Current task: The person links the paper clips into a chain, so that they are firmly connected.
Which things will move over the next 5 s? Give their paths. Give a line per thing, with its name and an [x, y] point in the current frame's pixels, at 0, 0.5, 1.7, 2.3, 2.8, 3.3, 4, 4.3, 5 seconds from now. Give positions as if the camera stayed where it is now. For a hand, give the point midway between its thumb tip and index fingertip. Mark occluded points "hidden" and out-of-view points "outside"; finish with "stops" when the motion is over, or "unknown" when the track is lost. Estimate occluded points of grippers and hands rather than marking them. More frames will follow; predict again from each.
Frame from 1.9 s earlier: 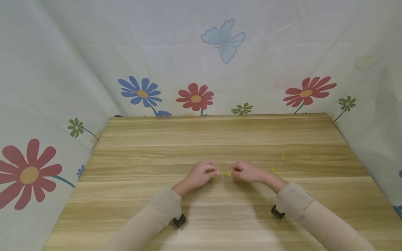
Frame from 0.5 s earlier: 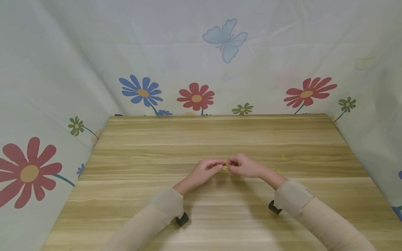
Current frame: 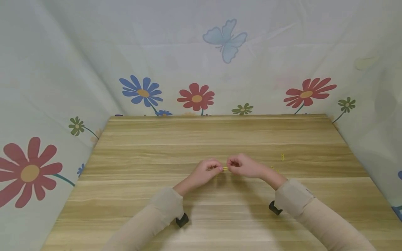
yellow paper clip: hidden [267, 181] hidden [265, 179] [264, 179] [258, 170] [245, 166] [240, 164] [231, 164]
right hand: [225, 169] [232, 166] [262, 176] [261, 178] [259, 178] [254, 170] [242, 166] [238, 164] [230, 163]

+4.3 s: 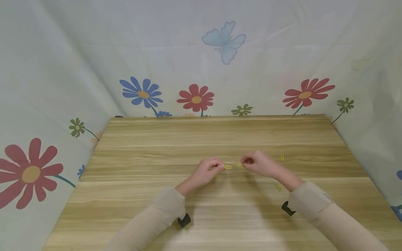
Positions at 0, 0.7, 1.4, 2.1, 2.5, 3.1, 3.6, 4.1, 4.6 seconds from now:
yellow paper clip: [239, 165] [231, 164] [230, 166] [229, 167] [232, 166] [232, 166] [231, 167] stops
right hand: [238, 164] [230, 163] [228, 166] [227, 166] [230, 165] [231, 165] [229, 166] stops

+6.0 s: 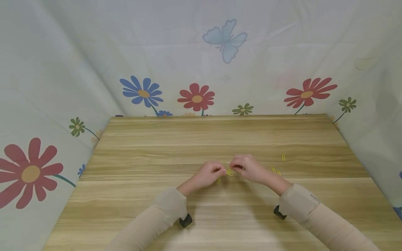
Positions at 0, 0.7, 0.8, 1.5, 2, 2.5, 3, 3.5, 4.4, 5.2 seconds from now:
left hand: [221, 172] [221, 172] [221, 172] [222, 173] [222, 171] [221, 169] [219, 167] [218, 167] [223, 163] [224, 165]

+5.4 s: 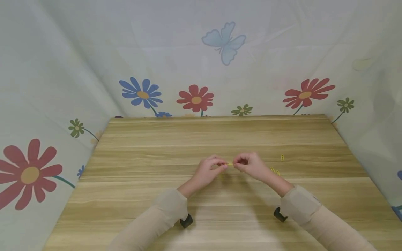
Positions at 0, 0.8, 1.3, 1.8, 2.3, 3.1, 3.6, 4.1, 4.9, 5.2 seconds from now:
yellow paper clip: hidden hidden hidden [277, 186] [266, 175] [248, 166] [241, 165] [237, 165] stops
right hand: [229, 164] [255, 171] [271, 183] [273, 187] [262, 175] [244, 164] [239, 161] [235, 162] stops

